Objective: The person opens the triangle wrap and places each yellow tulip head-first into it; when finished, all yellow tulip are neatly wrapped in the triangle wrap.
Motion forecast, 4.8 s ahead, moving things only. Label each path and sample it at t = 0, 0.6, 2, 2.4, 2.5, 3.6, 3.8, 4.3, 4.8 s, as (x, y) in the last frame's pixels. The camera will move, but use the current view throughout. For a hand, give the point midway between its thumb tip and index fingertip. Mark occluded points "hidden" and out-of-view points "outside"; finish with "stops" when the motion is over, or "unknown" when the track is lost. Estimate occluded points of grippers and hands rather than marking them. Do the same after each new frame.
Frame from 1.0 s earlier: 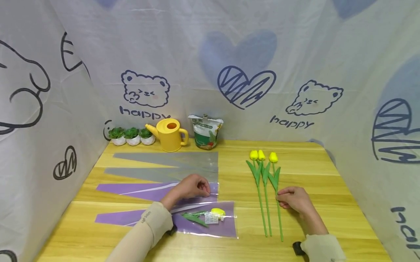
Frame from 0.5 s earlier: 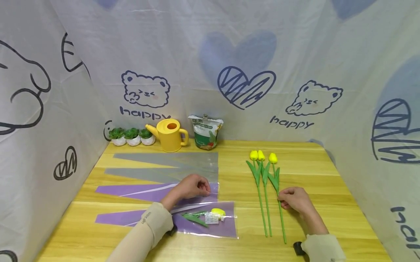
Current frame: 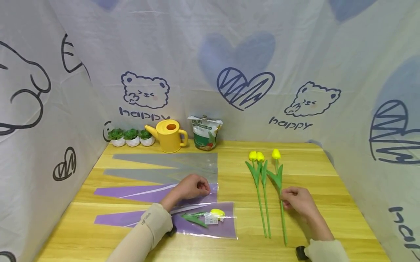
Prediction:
yellow tulip with green stem: (279, 185) (278, 179) (276, 178) (274, 178) (274, 179) (270, 171) stops
right hand: (277, 191) (272, 188) (268, 185) (268, 185) (268, 185) (262, 176) stops

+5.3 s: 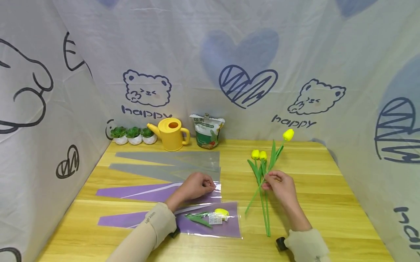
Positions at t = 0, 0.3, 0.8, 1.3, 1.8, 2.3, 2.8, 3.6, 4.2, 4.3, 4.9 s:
yellow tulip with green stem: (269, 169) (268, 167) (269, 168) (269, 169) (272, 166) (272, 165) (262, 168) (254, 171) (245, 172) (244, 172) (239, 173)
left hand: (213, 186) (213, 187) (215, 193) (214, 191) (214, 182) (213, 178) (212, 177) (213, 178) (216, 179) stops
right hand: (261, 173) (259, 171) (260, 172) (260, 173) (262, 169) (261, 166) (250, 169) (241, 172) (233, 174) (231, 175) (226, 177)

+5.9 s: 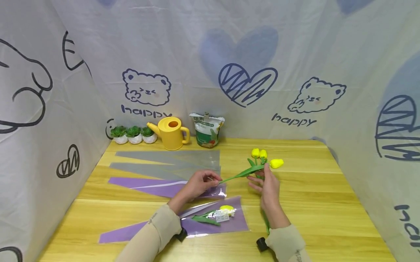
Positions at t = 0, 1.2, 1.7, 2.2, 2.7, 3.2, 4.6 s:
yellow tulip with green stem: (242, 174) (244, 178) (242, 181) (235, 183) (227, 184) (223, 185) (221, 185)
left hand: (219, 179) (218, 179) (220, 180) (221, 177) (224, 176) (227, 174) (228, 173)
right hand: (257, 164) (262, 171) (260, 175) (251, 177) (242, 178) (235, 179) (238, 174)

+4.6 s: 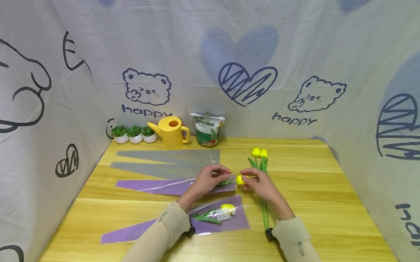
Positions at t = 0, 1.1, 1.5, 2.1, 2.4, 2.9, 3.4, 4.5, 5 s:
right hand: (238, 173) (238, 175) (235, 175) (232, 177) stops

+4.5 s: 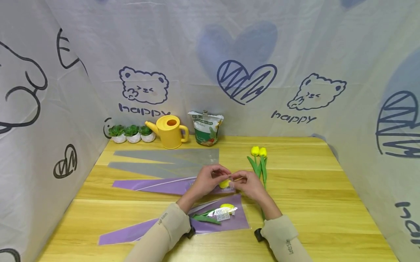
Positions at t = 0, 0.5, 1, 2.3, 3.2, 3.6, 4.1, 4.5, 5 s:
right hand: (227, 178) (229, 177) (230, 177) (267, 170) (260, 180) stops

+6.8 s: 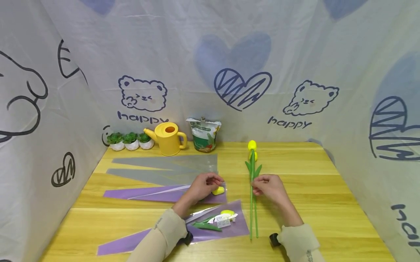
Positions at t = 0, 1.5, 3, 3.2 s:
left hand: (219, 181) (210, 166) (210, 176) (211, 177)

